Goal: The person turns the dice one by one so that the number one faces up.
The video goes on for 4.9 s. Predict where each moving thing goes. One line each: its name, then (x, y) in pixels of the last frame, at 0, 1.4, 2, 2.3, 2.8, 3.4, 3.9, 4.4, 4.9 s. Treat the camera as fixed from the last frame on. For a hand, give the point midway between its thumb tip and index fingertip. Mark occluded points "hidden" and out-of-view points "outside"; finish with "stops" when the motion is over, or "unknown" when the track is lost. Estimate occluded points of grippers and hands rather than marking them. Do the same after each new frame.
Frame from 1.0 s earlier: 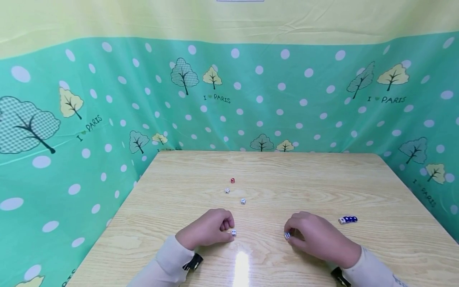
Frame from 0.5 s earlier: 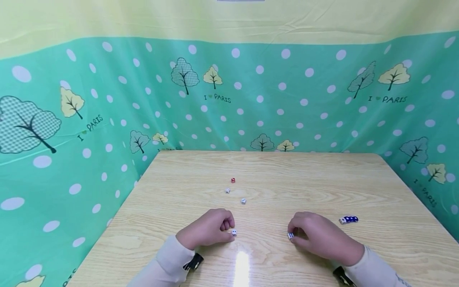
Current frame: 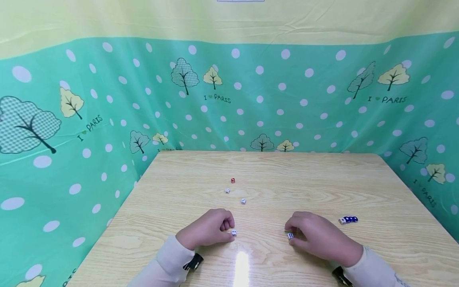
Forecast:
white die: (290, 235) (287, 237) (289, 237) (288, 236) (288, 236) (287, 235) (290, 238) (294, 235) (306, 230)
right hand: (287, 240) (284, 241) (287, 242) (285, 240) (285, 243) (285, 241) (288, 242) (293, 241) (305, 236)

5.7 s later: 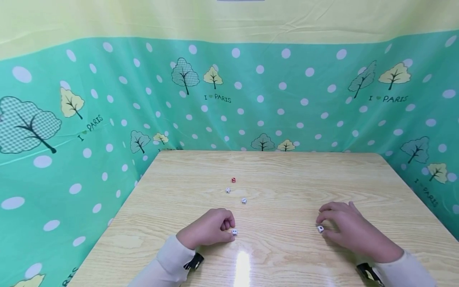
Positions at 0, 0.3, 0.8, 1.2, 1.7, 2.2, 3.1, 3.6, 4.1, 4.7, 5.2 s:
white die: (321, 229) (326, 226) (335, 224) (339, 223) (340, 223) (340, 222) (343, 220) (343, 220) hidden hidden (343, 220)
right hand: (320, 233) (323, 231) (334, 228) (337, 227) (338, 227) (339, 226) (342, 224) (340, 223) (316, 216) (276, 214) (255, 208)

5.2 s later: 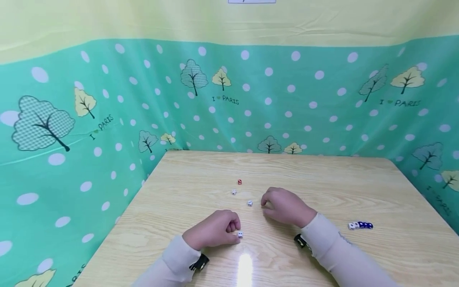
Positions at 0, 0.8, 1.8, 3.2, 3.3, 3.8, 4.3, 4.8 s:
white die: (250, 203) (250, 203) (265, 214) (288, 239) stops
right hand: (261, 211) (249, 205) (264, 217) (286, 243) stops

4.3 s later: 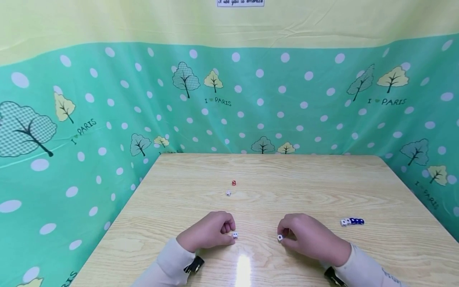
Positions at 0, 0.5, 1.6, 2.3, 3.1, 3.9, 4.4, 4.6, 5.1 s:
white die: (280, 238) (280, 239) (282, 238) (284, 238) (298, 233) (315, 227) (327, 223) (331, 222) (335, 222)
right hand: (279, 243) (279, 242) (280, 242) (282, 243) (296, 239) (313, 230) (324, 226) (329, 226) (334, 226)

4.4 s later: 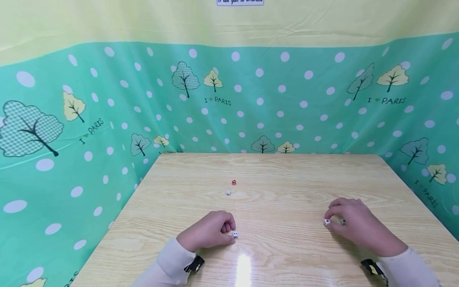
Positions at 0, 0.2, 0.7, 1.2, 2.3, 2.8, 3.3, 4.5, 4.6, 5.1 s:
white die: (327, 222) (332, 222) (336, 221) (339, 222) stops
right hand: (324, 226) (329, 226) (334, 226) (338, 225) (340, 225) (340, 226) (341, 225) (334, 218) (329, 216) (305, 213)

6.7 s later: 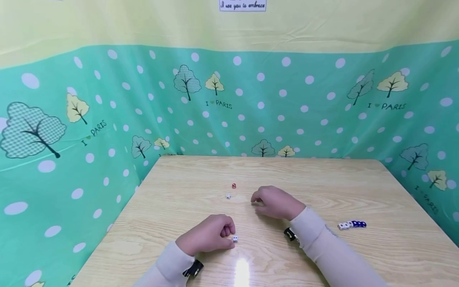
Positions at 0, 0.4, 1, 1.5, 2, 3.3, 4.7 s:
white die: (228, 196) (228, 196) (228, 196) (228, 196) hidden (274, 232) (292, 243)
right hand: (251, 207) (242, 204) (231, 204) (229, 199) (234, 205) (274, 236) (287, 250)

